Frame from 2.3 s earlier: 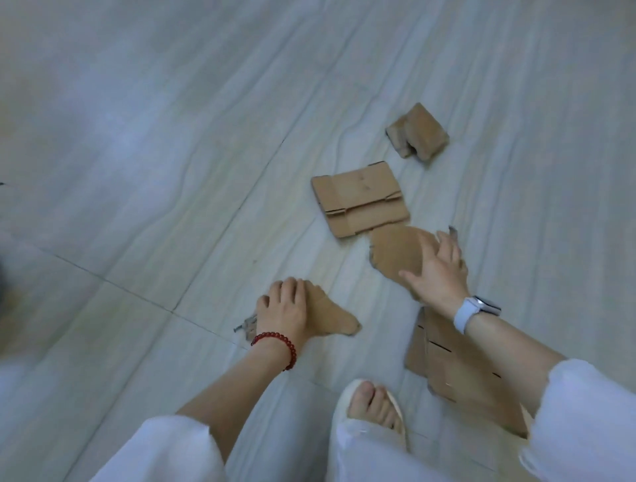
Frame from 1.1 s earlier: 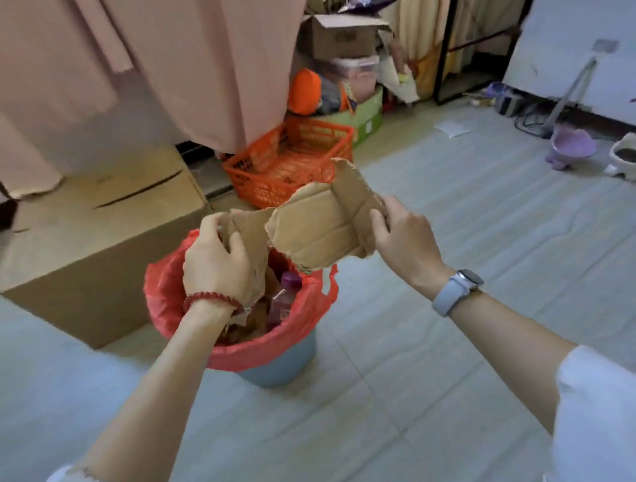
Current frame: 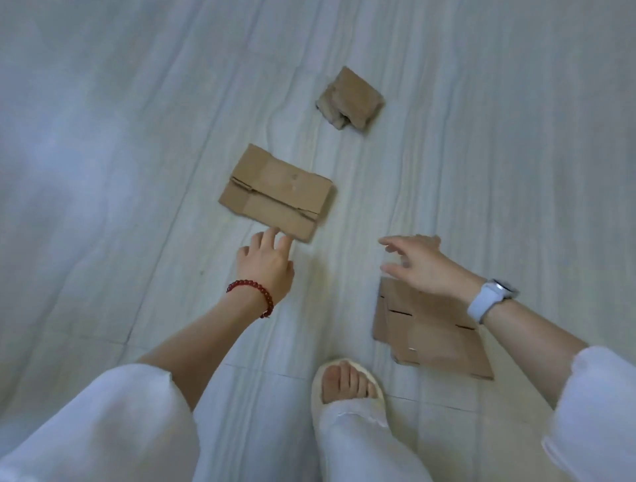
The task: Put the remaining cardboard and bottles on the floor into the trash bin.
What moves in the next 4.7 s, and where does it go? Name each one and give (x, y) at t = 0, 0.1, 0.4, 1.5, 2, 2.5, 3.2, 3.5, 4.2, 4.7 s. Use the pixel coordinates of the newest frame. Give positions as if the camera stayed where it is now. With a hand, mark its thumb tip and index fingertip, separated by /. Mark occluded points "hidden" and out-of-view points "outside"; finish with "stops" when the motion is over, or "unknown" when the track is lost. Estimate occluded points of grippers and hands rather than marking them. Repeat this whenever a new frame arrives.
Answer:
flattened small cardboard box: (276, 193) (276, 193) (286, 187) (175, 167) hidden outside hidden outside outside outside
flattened cardboard box with slots: (429, 330) (429, 330) (427, 331) (272, 174) hidden hidden outside outside outside outside
left hand: (286, 257)/(286, 231) (298, 239)/(304, 209) (302, 202)/(312, 163) (173, 142)/(162, 131) unknown
right hand: (376, 258)/(375, 236) (397, 322)/(396, 261) (394, 332)/(400, 275) (277, 161)/(279, 148) unknown

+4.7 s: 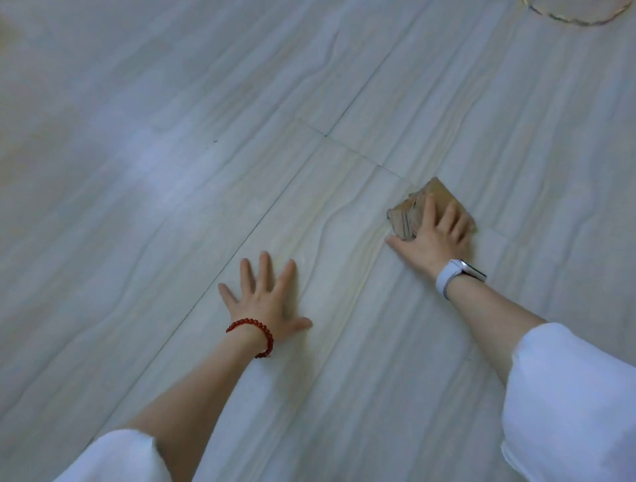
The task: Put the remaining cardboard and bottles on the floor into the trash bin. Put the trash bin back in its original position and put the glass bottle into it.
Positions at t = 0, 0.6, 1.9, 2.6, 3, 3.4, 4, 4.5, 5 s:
small folded cardboard wad: (429, 211) (355, 204) (290, 466) stops
left hand: (311, 318)/(291, 260) (239, 280)/(235, 255) unknown
right hand: (387, 235)/(431, 196) (381, 214)/(382, 202) outside unknown

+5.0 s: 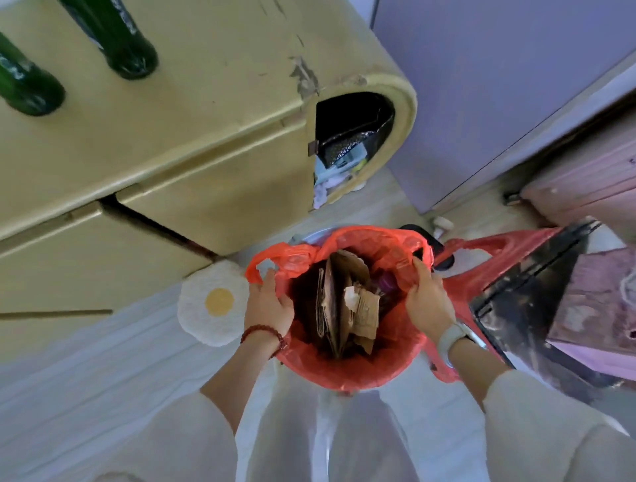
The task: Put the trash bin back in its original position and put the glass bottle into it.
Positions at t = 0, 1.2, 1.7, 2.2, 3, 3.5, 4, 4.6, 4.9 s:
blue trash bin with red bag: (348, 306) (342, 238) stops
green glass bottle: (22, 79) (22, 79) (22, 79) (61, 100) (314, 181) (309, 255) (314, 257) (326, 270) (331, 284)
green glass bottle: (111, 32) (111, 32) (111, 32) (128, 26) (396, 166) (361, 225) (357, 240) (358, 255) (359, 266)
left hand: (281, 291)/(275, 262) (307, 195)/(300, 189) outside outside (329, 3)/(319, 31) (332, 207)/(330, 200) (340, 212)/(335, 210) (350, 238)/(345, 231) (343, 274)/(352, 263)
right hand: (417, 285)/(413, 252) (365, 194)/(356, 197) outside outside (429, 17)/(437, 39) (373, 184)/(383, 186) (370, 219)/(374, 212) (363, 240)/(365, 226) (375, 287)/(372, 261)

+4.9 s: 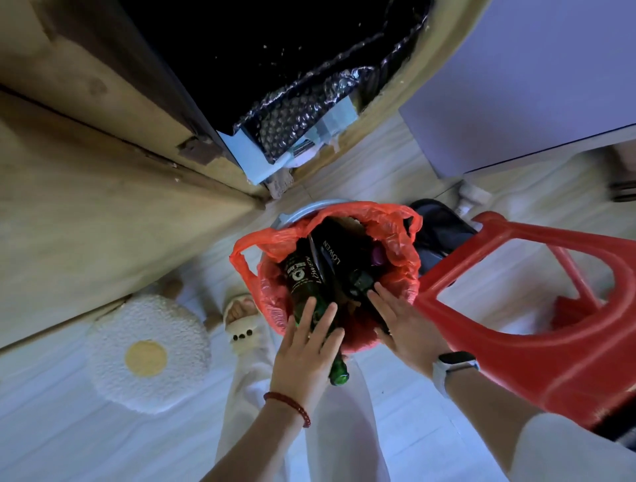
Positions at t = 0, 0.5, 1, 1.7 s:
green glass bottle: (312, 298) (316, 294) (320, 297) (318, 241)
green glass bottle: (351, 270) (361, 253) (353, 263) (371, 231)
left hand: (323, 349)/(338, 331) (346, 318)/(339, 312) (346, 331)/(349, 304) (331, 219)/(301, 198)
right hand: (378, 350)/(372, 303) (392, 281)/(392, 253) (366, 291)/(369, 260) (390, 234)/(406, 217)

